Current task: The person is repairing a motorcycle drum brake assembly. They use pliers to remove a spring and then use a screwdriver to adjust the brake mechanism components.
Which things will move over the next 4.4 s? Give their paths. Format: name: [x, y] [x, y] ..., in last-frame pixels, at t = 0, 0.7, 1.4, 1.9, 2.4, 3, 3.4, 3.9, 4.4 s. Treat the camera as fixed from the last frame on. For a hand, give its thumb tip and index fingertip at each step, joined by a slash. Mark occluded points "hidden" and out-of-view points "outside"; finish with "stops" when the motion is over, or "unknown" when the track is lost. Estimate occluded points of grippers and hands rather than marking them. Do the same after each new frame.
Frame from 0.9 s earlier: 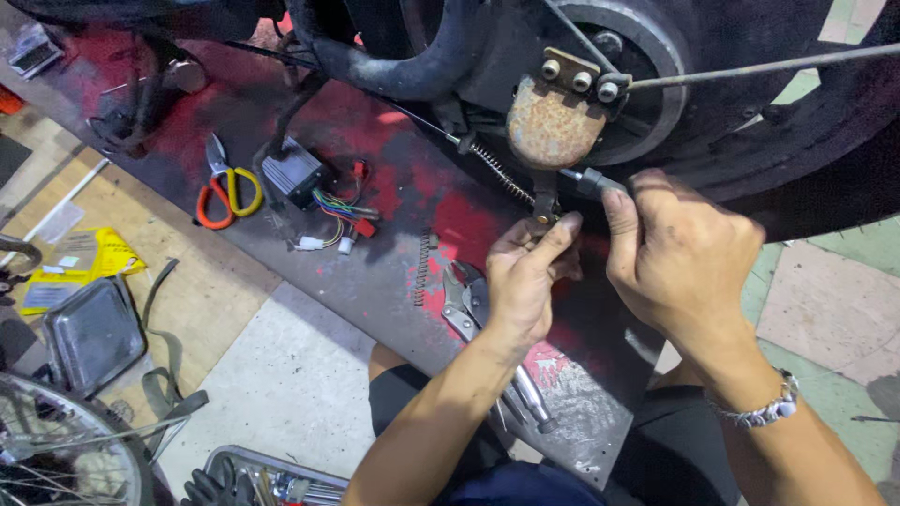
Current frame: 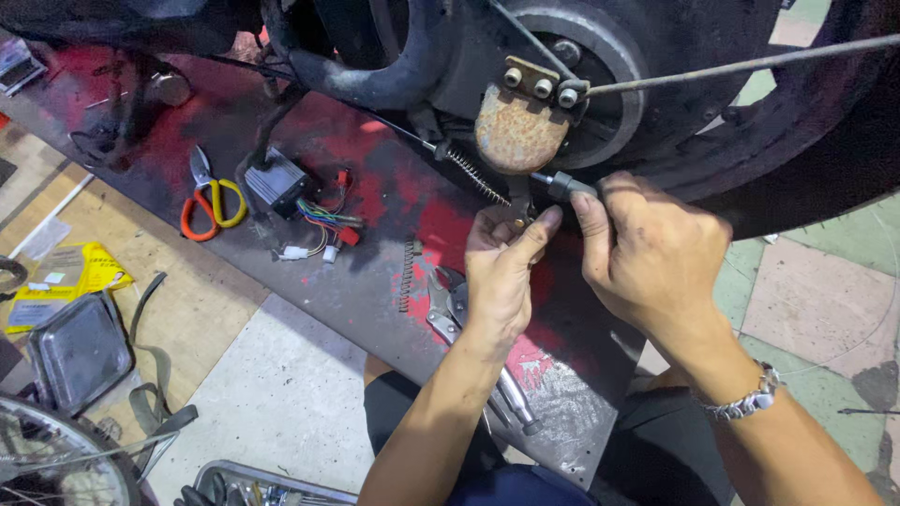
gray-handled screwdriver: [574, 188] [578, 179] [558, 300] [522, 298] [551, 279] [609, 267] [598, 190] [584, 184] [588, 184]
motorcycle rear wheel with black tire: [724, 155] [724, 155] [724, 155] [730, 121] [710, 162] stops
brass brake adjuster nut: hidden hidden [530, 200] [530, 200] [530, 200] [529, 219] [536, 218] [541, 230] [540, 227]
left hand: [549, 217]/[520, 201] [558, 202]/[524, 206] [545, 272]/[568, 290] [514, 264]/[534, 293] [546, 253]/[557, 262] [533, 223]/[543, 211] [543, 221]/[553, 211] [549, 226]/[562, 216] [554, 227]/[565, 220]
right hand: [577, 191]/[605, 209] [582, 184]/[612, 203] [587, 326]/[592, 308] [782, 166]/[847, 152] [548, 298]/[551, 255] [610, 289]/[619, 267] [606, 211]/[620, 192] [584, 194]/[611, 185] [591, 194]/[615, 197]

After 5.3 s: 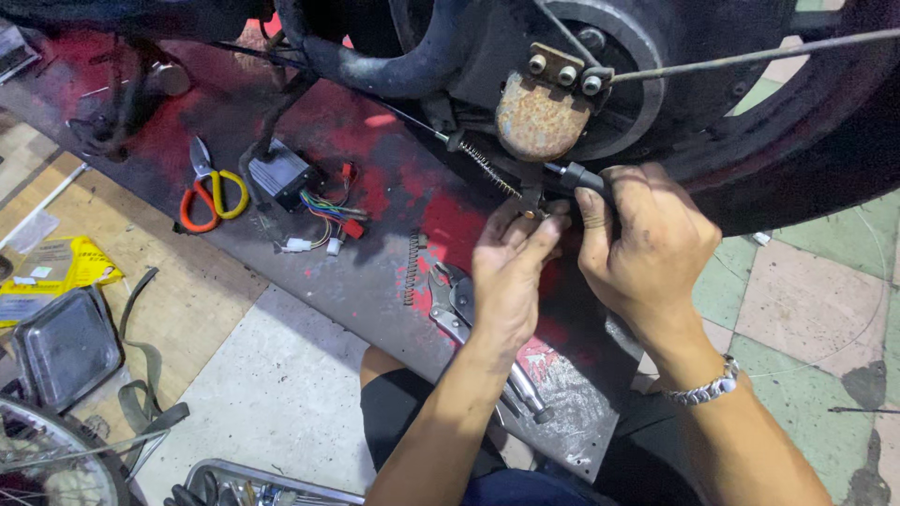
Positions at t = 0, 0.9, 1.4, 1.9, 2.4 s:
gray-handled screwdriver: [586, 179] [578, 172] [569, 275] [526, 304] [541, 318]
motorcycle rear wheel with black tire: [738, 143] [738, 143] [738, 143] [718, 156] [733, 149]
brass brake adjuster nut: [543, 215] [535, 228] [529, 238] stops
left hand: [554, 226]/[532, 201] [557, 201]/[518, 211] [553, 269]/[574, 258] [505, 277]/[530, 293] [539, 286]/[544, 302]
right hand: [585, 184]/[610, 187] [576, 179]/[602, 180] [583, 298]/[593, 267] [787, 181]/[874, 145] [562, 322]/[548, 302]

